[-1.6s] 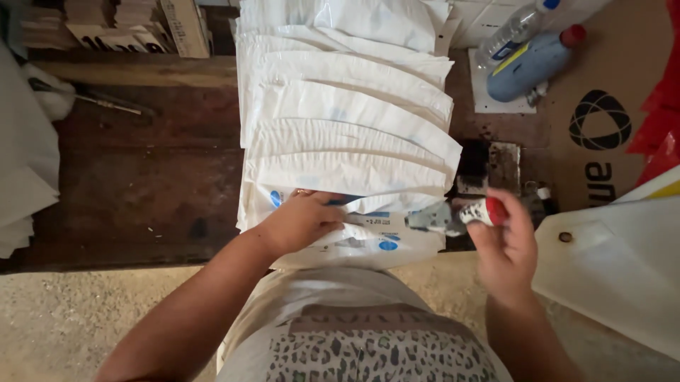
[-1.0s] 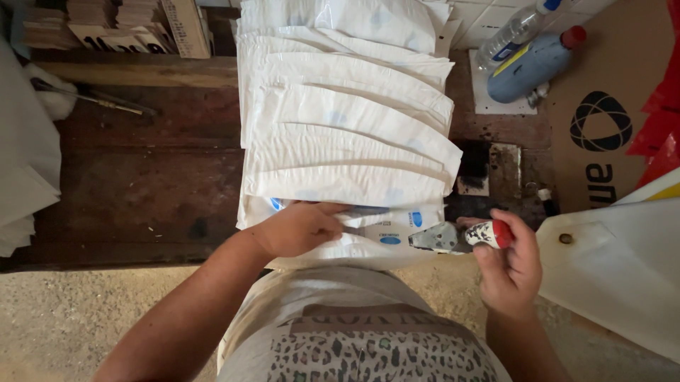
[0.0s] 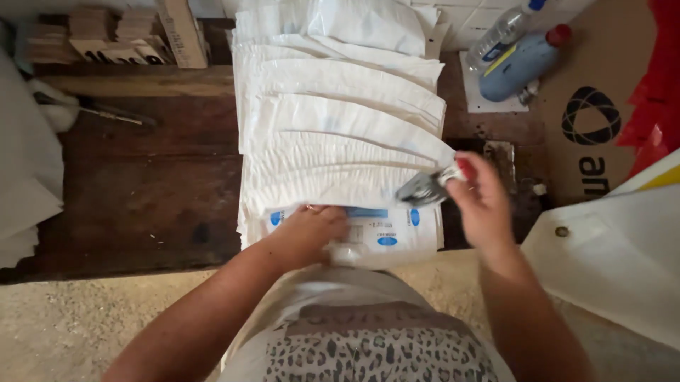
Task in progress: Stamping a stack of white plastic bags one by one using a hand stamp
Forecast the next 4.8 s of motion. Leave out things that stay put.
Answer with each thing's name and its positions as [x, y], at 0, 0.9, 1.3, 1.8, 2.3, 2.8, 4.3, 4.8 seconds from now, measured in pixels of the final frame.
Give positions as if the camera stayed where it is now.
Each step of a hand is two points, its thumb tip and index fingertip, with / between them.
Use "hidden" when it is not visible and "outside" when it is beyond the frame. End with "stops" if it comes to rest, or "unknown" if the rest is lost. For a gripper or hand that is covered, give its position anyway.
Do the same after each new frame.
red-handled hand stamp: [433, 184] [483, 157] [452, 194] [415, 204] [397, 229] [429, 191] [424, 226] [401, 196]
left hand: [329, 259]/[346, 232] [347, 222]/[350, 165] [328, 259]/[352, 206] [329, 251]/[331, 239] [333, 180]/[333, 174] [345, 231]/[341, 222] [333, 186]/[337, 183] [334, 250]/[348, 229]
right hand: [448, 184]/[462, 155] [484, 162]/[501, 139] [467, 199]/[480, 172] [426, 214]/[438, 184] [398, 248]/[410, 220] [448, 190]/[459, 167] [425, 236]/[439, 203] [409, 199]/[420, 171]

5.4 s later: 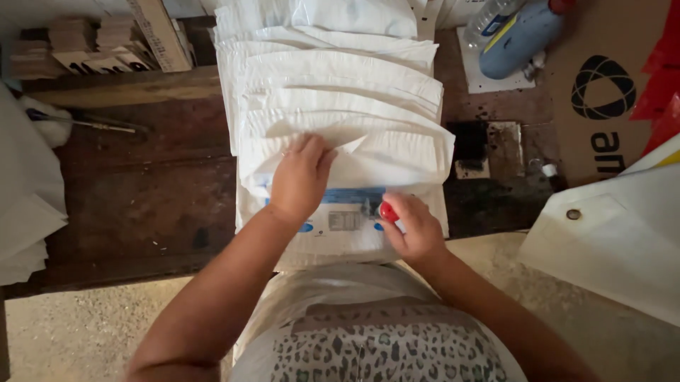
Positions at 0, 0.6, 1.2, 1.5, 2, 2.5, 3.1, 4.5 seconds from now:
red-handled hand stamp: [381, 210] [510, 131] [488, 142] [504, 140] [384, 199] [414, 204] [375, 162] [395, 177]
stack of white plastic bags: [344, 172] [343, 174] [341, 168] [339, 169] [341, 174] [339, 169] [334, 157] [338, 158]
left hand: [334, 156]/[326, 154] [323, 248]/[335, 231] [329, 178]/[324, 176] [345, 218]/[353, 158] [323, 238]/[329, 219] [328, 180]/[327, 173] [353, 198]/[357, 187] [329, 168]/[328, 167]
right hand: [377, 220]/[384, 196] [524, 138]/[545, 110] [489, 146]/[503, 122] [522, 143]/[547, 115] [387, 211]/[392, 183] [415, 215]/[433, 184] [368, 172]/[374, 144] [397, 186]/[409, 153]

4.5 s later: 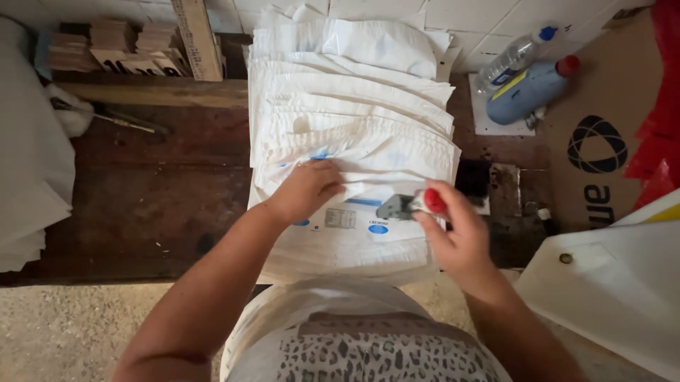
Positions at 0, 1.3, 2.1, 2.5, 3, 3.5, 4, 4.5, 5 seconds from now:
red-handled hand stamp: [411, 205] [492, 182] [388, 201] [407, 221] [411, 200] [385, 235] [443, 224] [386, 232] [489, 183]
left hand: [343, 188]/[342, 188] [333, 199]/[331, 198] [329, 242]/[338, 224] [336, 193]/[338, 188] [333, 250]/[343, 232] [347, 203]/[346, 189] [344, 240]/[346, 230] [352, 208]/[359, 199] [330, 263]/[334, 250]
right hand: [412, 214]/[427, 184] [495, 187]/[511, 164] [385, 207]/[393, 180] [410, 230]/[424, 202] [422, 205]/[436, 177] [380, 244]/[391, 221] [460, 227]/[479, 199] [381, 243]/[389, 221] [505, 185]/[526, 163]

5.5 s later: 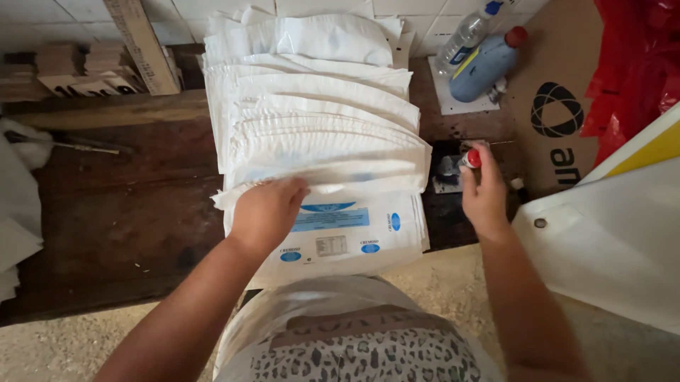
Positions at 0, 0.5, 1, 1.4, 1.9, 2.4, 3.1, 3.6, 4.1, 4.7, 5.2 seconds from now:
red-handled hand stamp: [460, 162] [471, 148] [372, 222] [430, 208] [432, 219] [378, 213] [391, 177] [474, 154] [460, 160] [370, 201] [392, 201]
left hand: [303, 195]/[303, 193] [317, 236]/[325, 188] [301, 269]/[311, 247] [303, 279]/[317, 235] [287, 250]/[292, 251] [273, 158]/[268, 161] outside [316, 228]/[313, 222] [318, 191]/[313, 186] [307, 248]/[324, 218] [319, 201]/[319, 198]
right hand: [461, 168]/[475, 146] [484, 151]/[501, 126] [369, 235]/[373, 210] [448, 215]/[464, 185] [450, 228]/[466, 199] [384, 222]/[393, 196] [405, 168]/[413, 148] [480, 160]/[493, 134] [461, 163]/[473, 140] [368, 211]/[372, 186] [402, 212]/[416, 180]

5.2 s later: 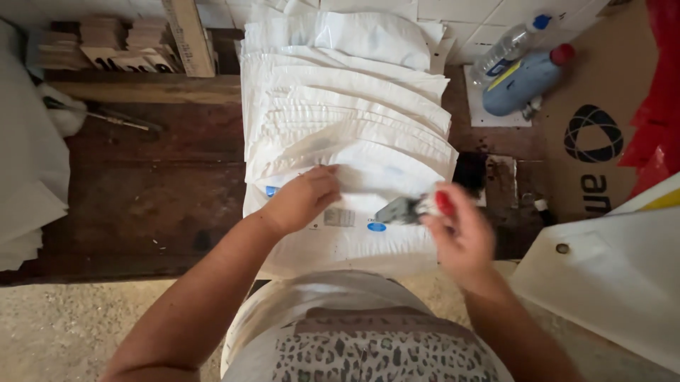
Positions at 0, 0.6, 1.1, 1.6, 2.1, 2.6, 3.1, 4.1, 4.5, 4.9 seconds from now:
red-handled hand stamp: [414, 208] [425, 193] [388, 196] [380, 218] [500, 165] [488, 172] [471, 192] [384, 219] [443, 214] [388, 222]
left hand: [339, 199]/[339, 196] [341, 217]/[339, 212] [325, 245]/[341, 221] [339, 198]/[342, 189] [337, 225]/[334, 226] [333, 185]/[325, 187] [323, 246]/[336, 215] [336, 231]/[348, 219] [339, 228]/[338, 223] [365, 229]/[371, 212]
right hand: [423, 220]/[441, 189] [441, 196]/[457, 170] [395, 198]/[404, 171] [378, 227]/[387, 205] [514, 171]/[534, 148] [488, 178]/[504, 156] [485, 196]/[508, 167] [379, 229]/[388, 206] [460, 221]/[475, 192] [386, 232]/[395, 208]

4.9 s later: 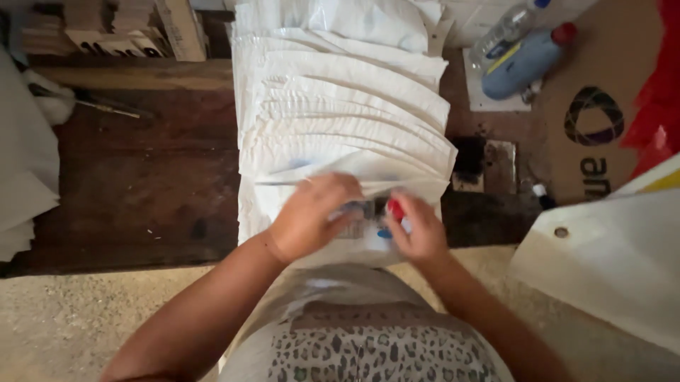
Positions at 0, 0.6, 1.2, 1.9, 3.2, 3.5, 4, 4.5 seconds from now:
red-handled hand stamp: [385, 208] [502, 157] [489, 151] [405, 199] [455, 219] [461, 221] [422, 229] [397, 183]
left hand: [361, 215]/[367, 198] [319, 227]/[316, 222] [341, 212]/[352, 163] [314, 246]/[314, 231] [294, 271]/[332, 231] [306, 254]/[311, 248] [303, 159]/[296, 161] [358, 240]/[374, 220]
right hand: [383, 218]/[391, 194] [505, 166]/[521, 140] [491, 156]/[507, 132] [413, 206]/[423, 179] [479, 230]/[495, 203] [482, 230]/[499, 203] [428, 245]/[441, 214] [400, 181]/[410, 154]

